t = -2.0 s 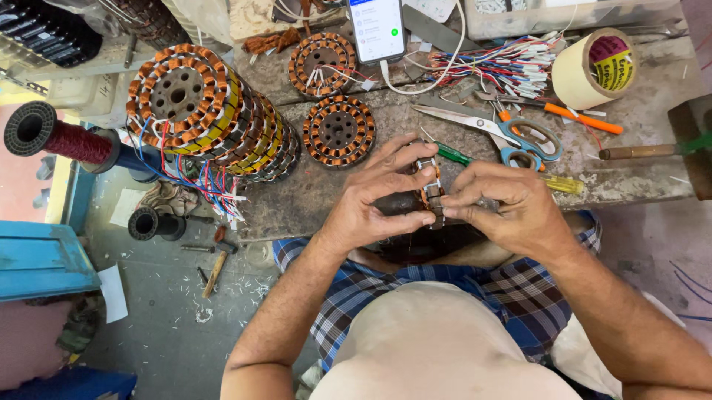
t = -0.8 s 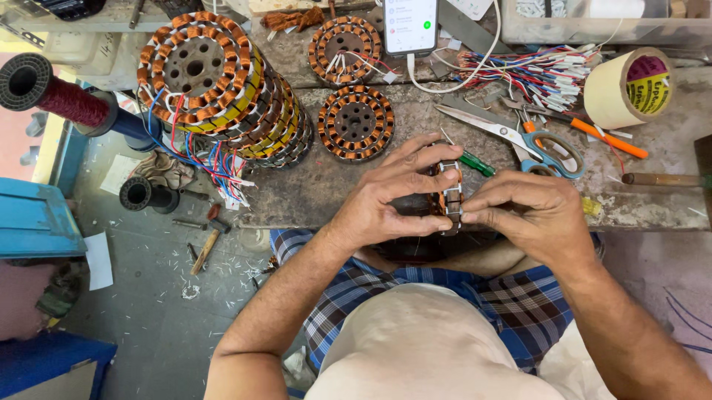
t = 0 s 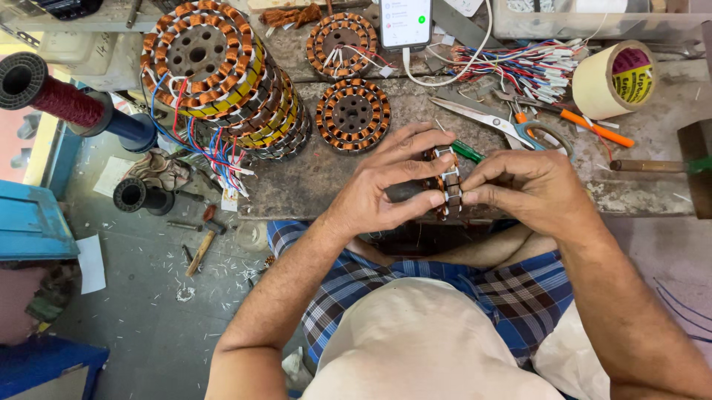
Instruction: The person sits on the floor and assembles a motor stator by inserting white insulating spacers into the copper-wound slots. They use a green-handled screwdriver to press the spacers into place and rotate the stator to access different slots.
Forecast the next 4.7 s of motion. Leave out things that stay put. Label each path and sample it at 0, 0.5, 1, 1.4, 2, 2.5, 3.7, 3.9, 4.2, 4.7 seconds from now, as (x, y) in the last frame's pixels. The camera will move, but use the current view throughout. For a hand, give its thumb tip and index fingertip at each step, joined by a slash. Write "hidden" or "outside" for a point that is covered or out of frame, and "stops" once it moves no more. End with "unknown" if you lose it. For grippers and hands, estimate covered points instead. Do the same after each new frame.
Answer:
copper-wound motor stator: (445, 182) (446, 186) (448, 175) (448, 164) (443, 157) (434, 161) stops
green-handled screwdriver: (477, 159) (477, 159) (477, 159) (487, 156) (554, 143) (528, 142) (532, 161) (522, 163) (515, 149) (502, 129)
left hand: (438, 202)/(451, 162) (439, 203)/(454, 165) (441, 198)/(445, 161) (434, 174)/(431, 155) (433, 173)/(444, 136) (441, 172)/(437, 143) (448, 174)/(439, 145) (449, 174)/(440, 145) (448, 174)/(440, 145) (442, 175)/(437, 146)
right hand: (469, 195)/(468, 187) (469, 198)/(468, 191) (506, 159)/(506, 149) (504, 170)/(494, 151) (522, 152)/(542, 136) (488, 157)/(531, 129) (483, 162)/(523, 144) (472, 163)/(510, 151) (473, 159)/(514, 130) (507, 160)/(519, 126)

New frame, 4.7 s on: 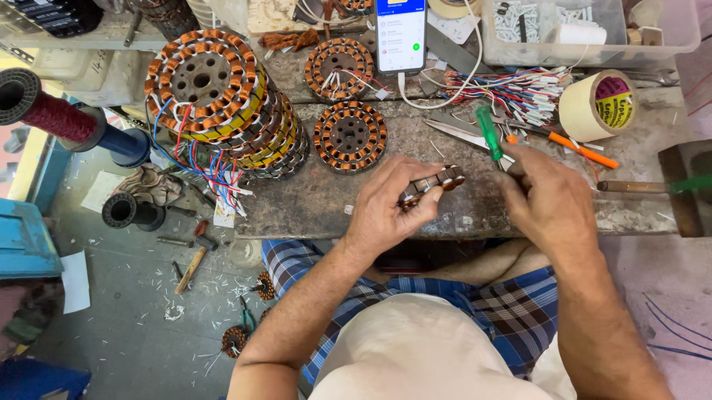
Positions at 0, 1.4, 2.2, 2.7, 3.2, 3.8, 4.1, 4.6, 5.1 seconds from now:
copper-wound motor stator: (431, 186) (419, 185) (421, 184) (423, 184) (425, 182) (424, 180) (421, 180) (415, 180) (405, 176)
green-handled screwdriver: (495, 150) (474, 165) stops
left hand: (440, 194)/(435, 167) (410, 204)/(399, 158) (408, 195)/(396, 149) (413, 195)/(408, 158) (413, 187)/(413, 159) (411, 175)/(413, 146) (409, 175)/(411, 146) (404, 171)/(410, 140) (391, 164)/(399, 135)
right hand: (500, 179)/(510, 147) (438, 216)/(447, 211) (415, 217)/(453, 190) (437, 201)/(451, 202) (440, 222)/(454, 222) (416, 284)/(429, 281) (410, 312)/(419, 307) (394, 327)/(399, 321) (383, 328)/(386, 319)

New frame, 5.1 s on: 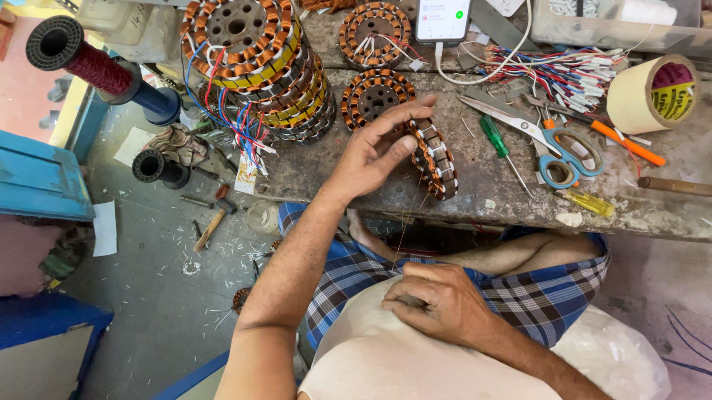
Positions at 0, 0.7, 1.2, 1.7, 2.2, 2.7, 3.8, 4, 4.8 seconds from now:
copper-wound motor stator: (431, 158) (443, 163) (444, 156) (434, 167) (448, 173) (454, 181) (448, 177) stops
left hand: (417, 144)/(430, 114) (429, 167)/(432, 131) (426, 157)/(416, 125) (406, 189)/(386, 164) (427, 225)/(401, 197) (431, 259)/(413, 222) (452, 274)/(449, 228) (434, 238)/(433, 223) (450, 196)/(450, 185)
right hand: (388, 309)/(392, 301) (408, 317)/(409, 308) (433, 306)/(435, 291) (458, 222)/(452, 196) (490, 189)/(481, 164) (499, 180)/(492, 154) (490, 174)/(490, 158) (482, 222)/(490, 201) (471, 193)/(466, 183)

